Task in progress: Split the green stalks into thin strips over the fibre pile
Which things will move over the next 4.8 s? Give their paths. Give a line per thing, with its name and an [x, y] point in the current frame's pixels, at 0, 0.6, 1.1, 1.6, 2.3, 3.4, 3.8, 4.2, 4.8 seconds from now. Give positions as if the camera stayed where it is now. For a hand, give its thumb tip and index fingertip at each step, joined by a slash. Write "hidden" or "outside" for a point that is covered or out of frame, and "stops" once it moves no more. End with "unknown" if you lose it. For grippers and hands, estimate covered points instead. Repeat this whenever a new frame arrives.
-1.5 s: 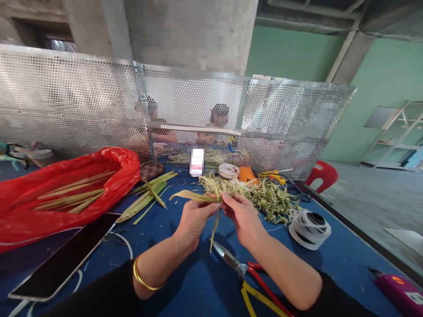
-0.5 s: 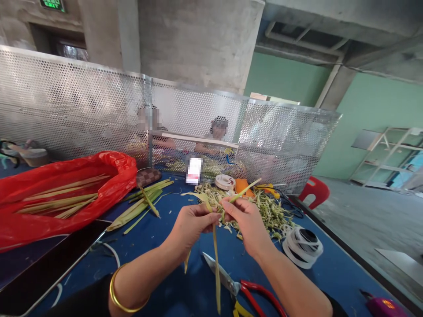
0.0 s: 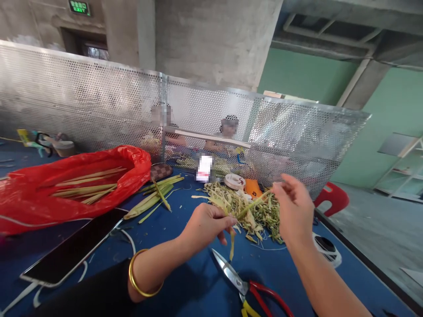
partly woven green leaf stalk: [233, 217] [235, 222] [218, 210] [214, 204] [227, 208] [226, 205] [231, 208] [234, 208] [233, 211]
left hand: [237, 219]/[233, 234] [238, 219]/[237, 234] [222, 195]/[225, 206] [219, 193]/[223, 200] [229, 203]/[233, 208] [230, 212]/[232, 211] [239, 221]/[240, 221] [231, 207]/[229, 210] [230, 211]/[223, 211]
right hand: [272, 185]/[273, 179] [245, 203]/[241, 204] [222, 228]/[214, 226] [215, 233]/[204, 225] [233, 200]/[233, 209] [235, 209]/[228, 210] [238, 205]/[238, 212] [246, 214]/[236, 204] [245, 200]/[243, 212]

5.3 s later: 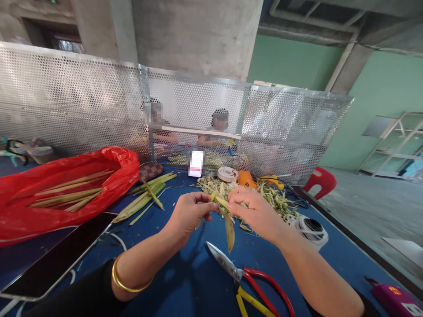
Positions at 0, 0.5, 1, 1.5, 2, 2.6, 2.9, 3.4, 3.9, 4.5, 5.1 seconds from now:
partly woven green leaf stalk: [222, 203] [223, 207] [221, 206] [231, 224] [236, 232] [224, 213] [220, 207] [214, 201] [213, 197] [207, 190] [214, 196]
left hand: [221, 206]/[217, 207] [221, 211]/[220, 211] [223, 213]/[221, 214] [226, 231]/[229, 232] [236, 244]/[237, 248] [230, 214]/[226, 226] [227, 207]/[222, 220] [215, 193]/[213, 208] [220, 197]/[218, 206] [210, 186]/[211, 192] [212, 186]/[214, 194]
right hand: [229, 204]/[236, 218] [227, 205]/[240, 218] [226, 205]/[237, 218] [227, 204]/[231, 213] [238, 182]/[238, 192] [246, 181]/[242, 182] [227, 189]/[230, 202] [238, 191]/[237, 198] [207, 208]/[206, 224] [208, 220]/[204, 236] [221, 205]/[225, 206]

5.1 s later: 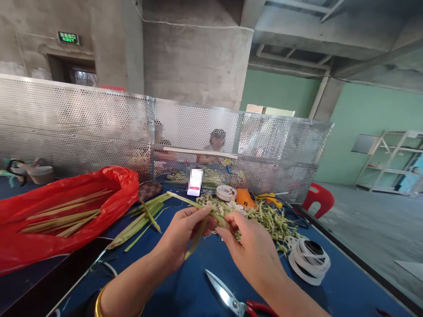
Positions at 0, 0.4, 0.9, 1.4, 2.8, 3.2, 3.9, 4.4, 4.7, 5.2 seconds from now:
partly woven green leaf stalk: [215, 217] [215, 220] [220, 226] [223, 236] [218, 215] [216, 216] [216, 219] [220, 224] stops
left hand: [213, 207]/[215, 215] [217, 215]/[215, 221] [223, 215]/[225, 230] [229, 231]/[227, 241] [223, 220]/[224, 217] [221, 218]/[220, 212] [218, 215]/[219, 221] [222, 219]/[214, 234] [221, 218]/[215, 230] [220, 217]/[223, 235]
right hand: [222, 226]/[227, 227] [222, 228]/[223, 242] [224, 211]/[224, 227] [229, 211]/[230, 213] [210, 229]/[210, 242] [212, 235]/[220, 251] [218, 226]/[225, 241] [227, 232]/[239, 248] [224, 233]/[233, 248] [224, 214]/[222, 224]

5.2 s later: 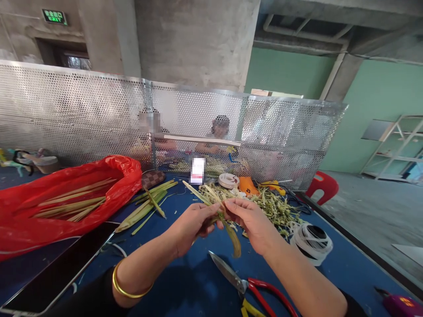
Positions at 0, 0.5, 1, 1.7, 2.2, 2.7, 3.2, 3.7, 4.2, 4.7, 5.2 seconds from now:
partly woven green leaf stalk: [222, 213] [220, 216] [221, 219] [229, 232] [230, 229] [220, 211] [221, 204] [212, 204] [210, 205] [215, 205] [212, 209]
left hand: [222, 204]/[224, 221] [224, 213]/[219, 228] [230, 220]/[226, 228] [243, 238]/[242, 249] [235, 221]/[235, 233] [222, 206]/[221, 212] [222, 205]/[222, 207] [218, 205]/[218, 201] [215, 204]/[212, 199] [217, 201]/[218, 203] [222, 211]/[223, 213]
right hand: [225, 202]/[224, 211] [221, 208]/[220, 204] [222, 207]/[223, 210] [222, 214]/[226, 219] [229, 201]/[227, 205] [223, 218]/[227, 223] [232, 208]/[230, 213] [217, 216]/[218, 226] [211, 227]/[220, 241] [226, 209]/[227, 210] [220, 218]/[219, 224]

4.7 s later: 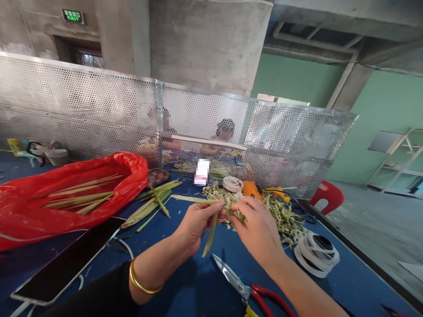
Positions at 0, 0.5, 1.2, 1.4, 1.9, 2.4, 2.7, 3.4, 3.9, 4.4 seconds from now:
partly woven green leaf stalk: [222, 207] [219, 211] [232, 252] [229, 242] [221, 213] [218, 211] [227, 215] [223, 212] [220, 214] [230, 215]
left hand: [225, 203]/[226, 205] [229, 213]/[230, 215] [243, 248]/[240, 258] [237, 233]/[232, 245] [220, 211]/[223, 214] [225, 210]/[226, 208] [227, 215]/[230, 211] [227, 209]/[226, 209] [225, 211]/[226, 214] [234, 223]/[237, 224]
right hand: [233, 212]/[234, 212] [227, 220]/[226, 226] [224, 227]/[230, 230] [229, 219]/[228, 223] [229, 219]/[223, 220] [218, 228]/[211, 227] [232, 209]/[232, 216] [226, 209]/[230, 214] [230, 224]/[217, 220] [235, 211]/[236, 218]

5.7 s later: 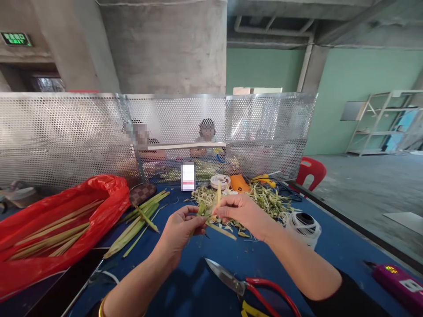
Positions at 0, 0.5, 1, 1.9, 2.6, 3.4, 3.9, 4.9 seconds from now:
partly woven green leaf stalk: [207, 214] [206, 214] [204, 214] [213, 229] [221, 239] [222, 240] [219, 246] [193, 214]
left hand: [210, 217]/[202, 215] [209, 218]/[201, 216] [207, 219]/[203, 217] [213, 239]/[216, 232] [224, 248]/[223, 255] [231, 248]/[229, 259] [234, 246]/[231, 258] [199, 206]/[202, 216]
right hand: [216, 214]/[214, 219] [218, 208]/[219, 217] [220, 219]/[223, 225] [213, 218]/[218, 226] [221, 222]/[223, 227] [215, 212]/[216, 216] [209, 216]/[210, 221] [193, 239]/[196, 250]

